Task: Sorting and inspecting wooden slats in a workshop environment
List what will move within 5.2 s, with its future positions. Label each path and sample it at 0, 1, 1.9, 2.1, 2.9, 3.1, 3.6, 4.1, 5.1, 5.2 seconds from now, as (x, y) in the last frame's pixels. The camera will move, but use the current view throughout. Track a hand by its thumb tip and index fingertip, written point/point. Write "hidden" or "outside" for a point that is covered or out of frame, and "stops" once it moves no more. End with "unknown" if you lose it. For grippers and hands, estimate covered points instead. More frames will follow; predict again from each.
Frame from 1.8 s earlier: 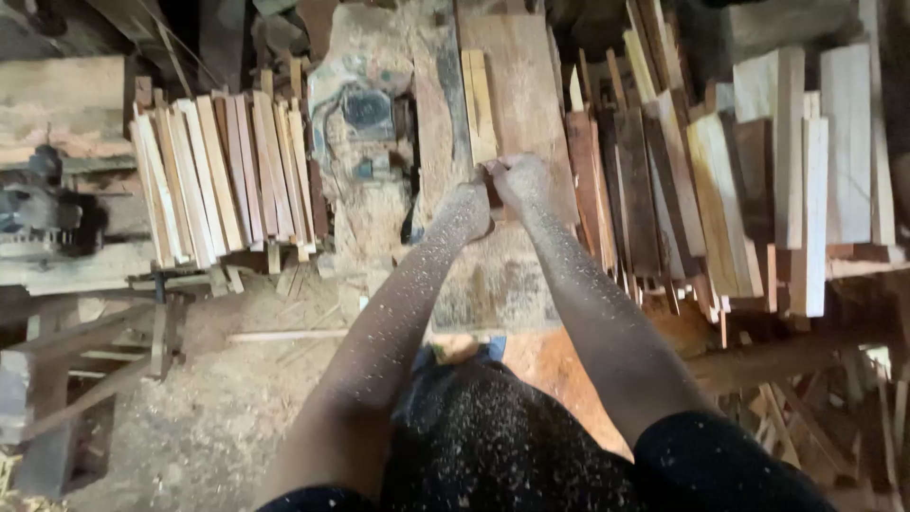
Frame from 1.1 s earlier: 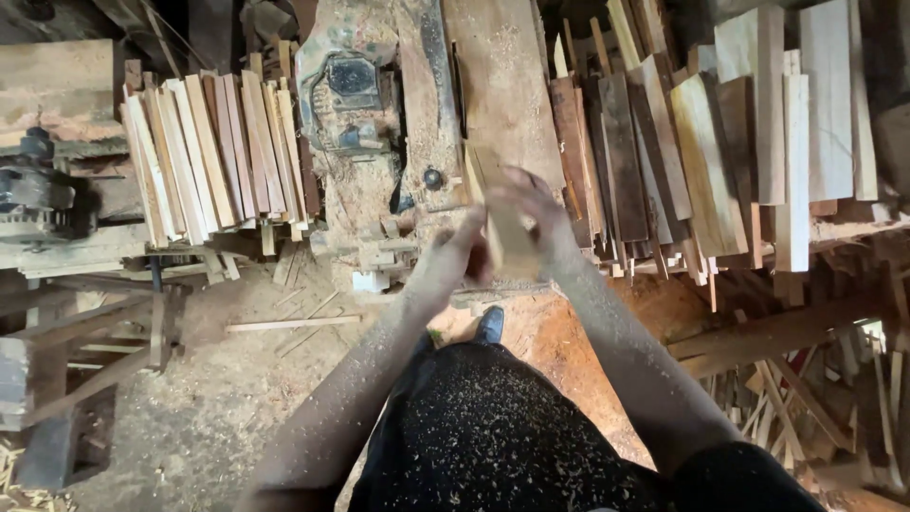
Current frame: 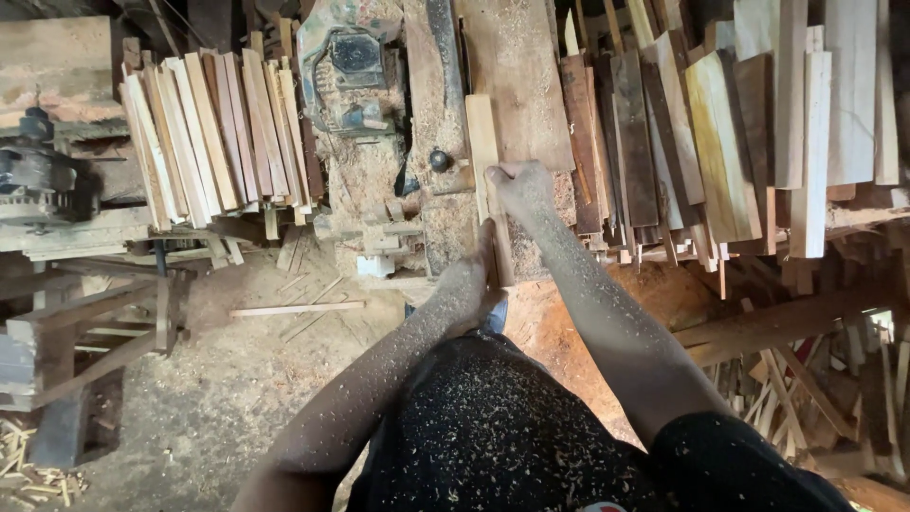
pale wooden slat with split end: (488, 185) (486, 161) (480, 116) (477, 108) (527, 153) (534, 132) (490, 183) (481, 176) (478, 143) (475, 138)
narrow pale wooden slat: hidden hidden hidden hidden (539, 151) (559, 147) (539, 133) stops
left hand: (504, 296)/(486, 221) (501, 259)/(483, 197) (500, 221)/(483, 151) (493, 209)/(480, 143) (539, 221)/(537, 176) (551, 189)/(540, 167) (510, 266)/(493, 248) (514, 286)/(481, 225) (497, 252)/(480, 185) (497, 249)/(480, 178)
right hand: (479, 175)/(489, 168) (483, 187)/(486, 184) (474, 143)/(481, 137) (473, 136)/(480, 130) (526, 188)/(537, 177) (548, 161)/(562, 158) (481, 211)/(498, 217) (459, 183)/(474, 188) (461, 148)/(477, 154) (459, 141)/(477, 147)

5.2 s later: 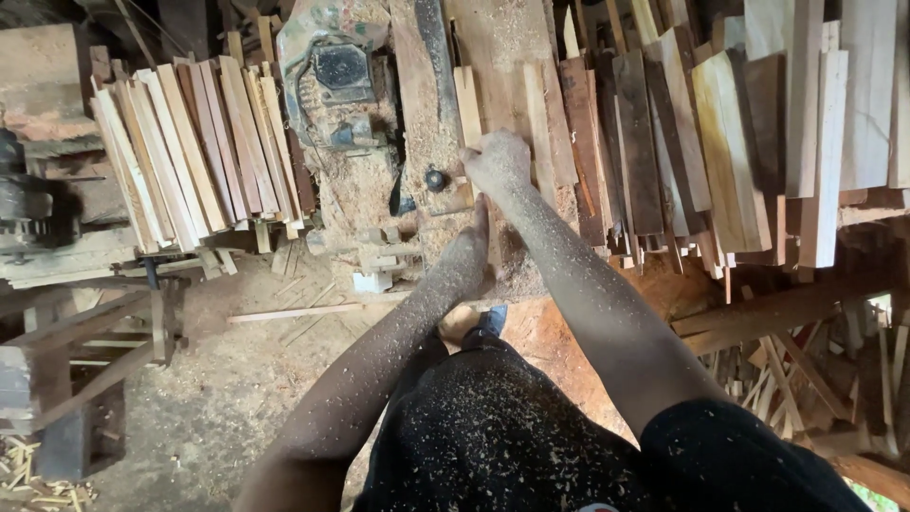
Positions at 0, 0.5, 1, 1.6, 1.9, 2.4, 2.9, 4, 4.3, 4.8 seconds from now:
pale wooden slat with split end: (473, 154) (472, 133) (468, 108) (465, 86) (465, 88) (489, 214) (493, 212) (479, 194) (476, 181) (475, 157)
left hand: (501, 273)/(481, 198) (490, 243)/(478, 171) (487, 220)/(474, 159) (475, 194)/(471, 149) (482, 197)/(473, 146) (499, 264)/(494, 273) (506, 284)/(491, 261) (496, 298)/(481, 233) (503, 287)/(479, 219) (492, 250)/(480, 197)
right hand: (457, 156)/(475, 159) (480, 185)/(486, 185) (475, 164)/(476, 158) (472, 136)/(474, 132) (469, 135)/(470, 134) (509, 246)/(499, 203) (486, 193)/(491, 201) (469, 178)/(477, 172) (464, 165)/(471, 160) (478, 189)/(487, 178)

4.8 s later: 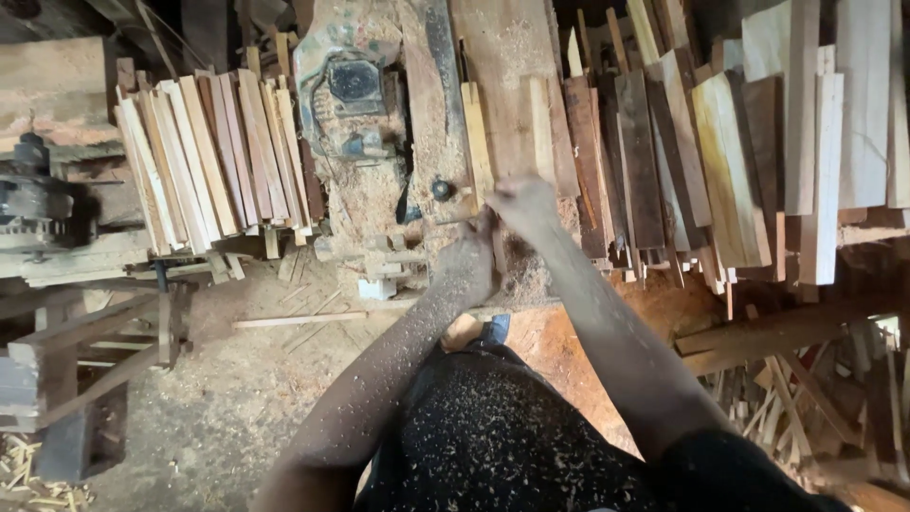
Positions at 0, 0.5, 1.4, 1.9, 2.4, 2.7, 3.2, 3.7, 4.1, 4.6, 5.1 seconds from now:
pale wooden slat with split end: (481, 168) (479, 147) (478, 142) (517, 213) (521, 207) (533, 211) (514, 205) (529, 201) (426, 172) (242, 144) (232, 145)
narrow pale wooden slat: (543, 151) (543, 151) (543, 151) (543, 151) (540, 188) (540, 203) (538, 202) (535, 191) (447, 159) (281, 137) (271, 143)
left hand: (495, 258)/(485, 206) (498, 232)/(487, 196) (500, 253)/(487, 195) (521, 289)/(512, 249) (536, 245)/(526, 258) (567, 252)/(546, 258) (519, 229)/(524, 255) (572, 269)/(554, 247) (464, 257)/(453, 238) (283, 212)/(277, 201) (262, 206)/(249, 192)
right hand: (483, 198)/(492, 188) (484, 186)/(485, 182) (490, 192)/(491, 194) (529, 214)/(557, 202) (565, 241)/(561, 246) (544, 272)/(544, 276) (552, 274)/(551, 270) (546, 284)/(550, 270) (467, 273)/(466, 247) (290, 228)/(300, 207) (263, 214)/(267, 191)

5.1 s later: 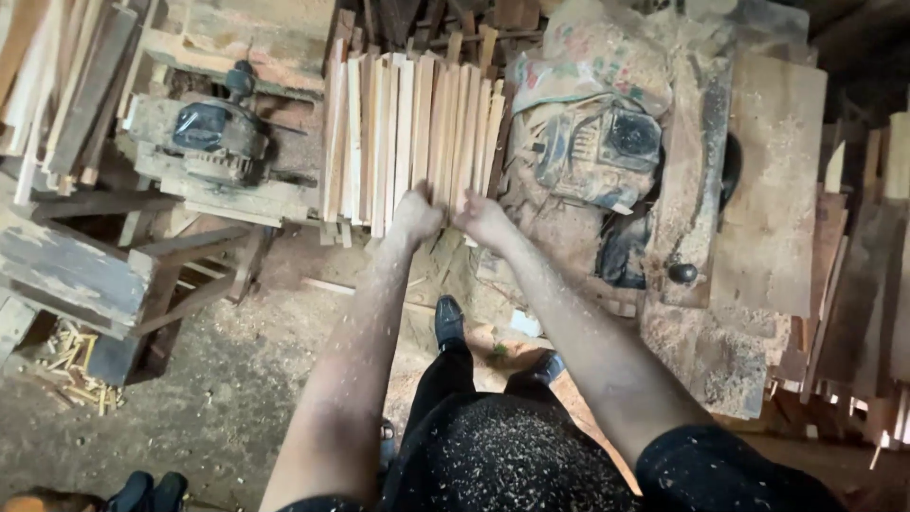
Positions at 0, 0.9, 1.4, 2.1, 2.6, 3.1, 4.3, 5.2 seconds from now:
wide yellow-streaked board: outside outside outside outside outside outside (866, 287) (826, 282)
dark brown wooden slat: (841, 283) (841, 283) (840, 265) (845, 249) (857, 250) (857, 253) hidden hidden
whitish wooden slat: hidden hidden hidden (892, 286) (866, 282) (859, 279) (848, 248) (841, 251)
left hand: (444, 204)/(428, 184) (741, 324)/(733, 297) (812, 349)/(786, 315) (825, 337)/(798, 307) (882, 345)/(841, 321) (903, 362)/(853, 346) (820, 340)/(808, 309) (817, 339)/(797, 311)
right hand: (458, 220)/(461, 195) (744, 318)/(756, 293) (799, 320)/(851, 307) (827, 302)/(823, 295) (889, 363)/(857, 364) (856, 364)/(837, 371) (855, 330)/(878, 322) (812, 317)/(835, 316)

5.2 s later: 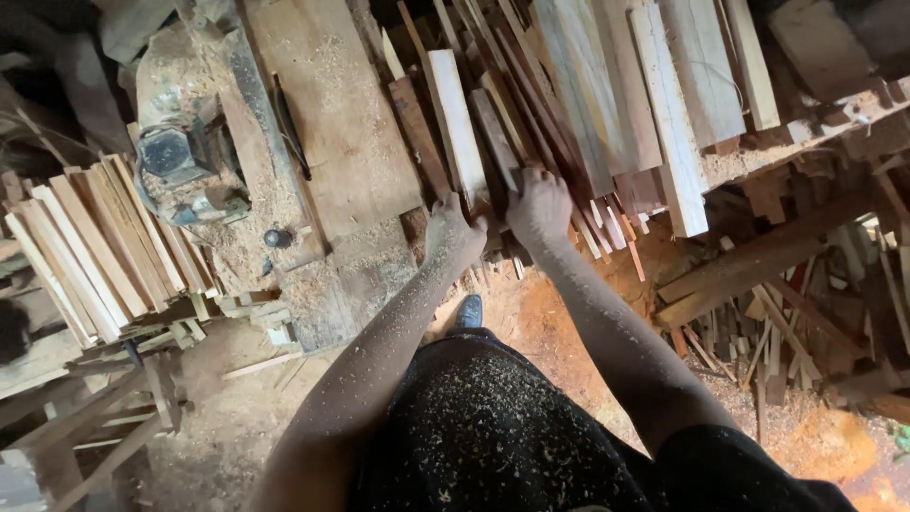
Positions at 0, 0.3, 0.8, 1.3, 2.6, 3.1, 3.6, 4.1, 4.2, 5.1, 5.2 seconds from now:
wide yellow-streaked board: (502, 156) (522, 172) (420, 211) (353, 250) (343, 283) (365, 265) (339, 266) (346, 269) (352, 265) (358, 238) (352, 238)
left hand: (484, 221)/(461, 205) (485, 212)/(458, 190) (409, 239)/(398, 217) (341, 286)/(346, 264) (342, 323)/(332, 300) (353, 300)/(346, 282) (332, 302)/(347, 280) (325, 289)/(357, 281) (330, 286)/(360, 279) (392, 306)/(352, 273) (397, 347)/(353, 279)
right hand: (509, 195)/(525, 182) (528, 174)/(538, 167) (427, 214)/(431, 206) (368, 233)/(371, 239) (342, 252)/(344, 255) (352, 239)/(360, 236) (298, 236)/(347, 228) (308, 256)/(355, 225) (321, 247)/(357, 228) (333, 224)/(352, 202) (336, 222)/(354, 202)

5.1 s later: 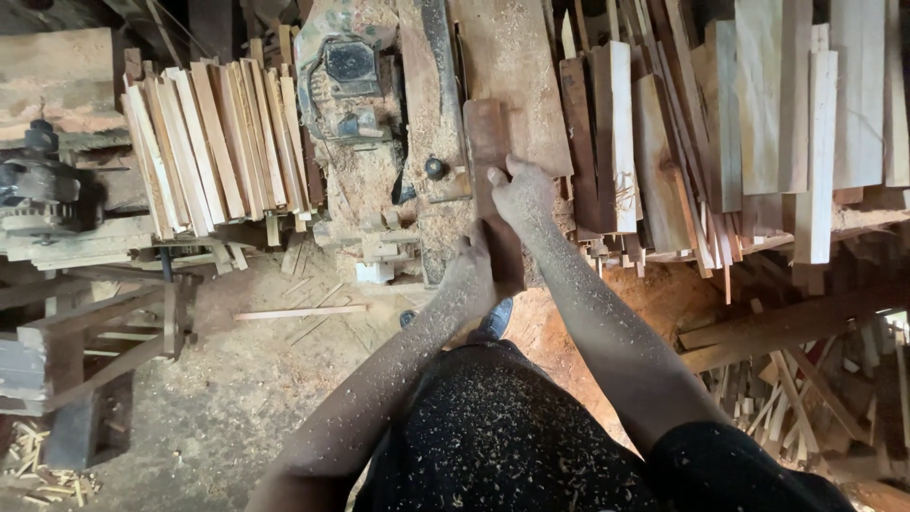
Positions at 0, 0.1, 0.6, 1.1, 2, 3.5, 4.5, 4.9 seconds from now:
wide yellow-streaked board: (495, 193) (493, 191) (493, 176) (490, 152) (486, 113) (508, 207) (492, 196) (493, 194)
left hand: (505, 267)/(476, 226) (509, 305)/(481, 231) (483, 283)/(479, 222) (485, 263)/(478, 202) (470, 210)/(475, 163) (479, 223)/(489, 252) (511, 311)/(482, 230) (499, 299)/(482, 232)
right hand: (484, 173)/(500, 159) (487, 171)/(502, 159) (487, 155)/(503, 144) (480, 132)/(498, 122) (488, 141)/(500, 130) (525, 213)/(525, 185) (489, 181)/(499, 177) (494, 177)/(503, 171)

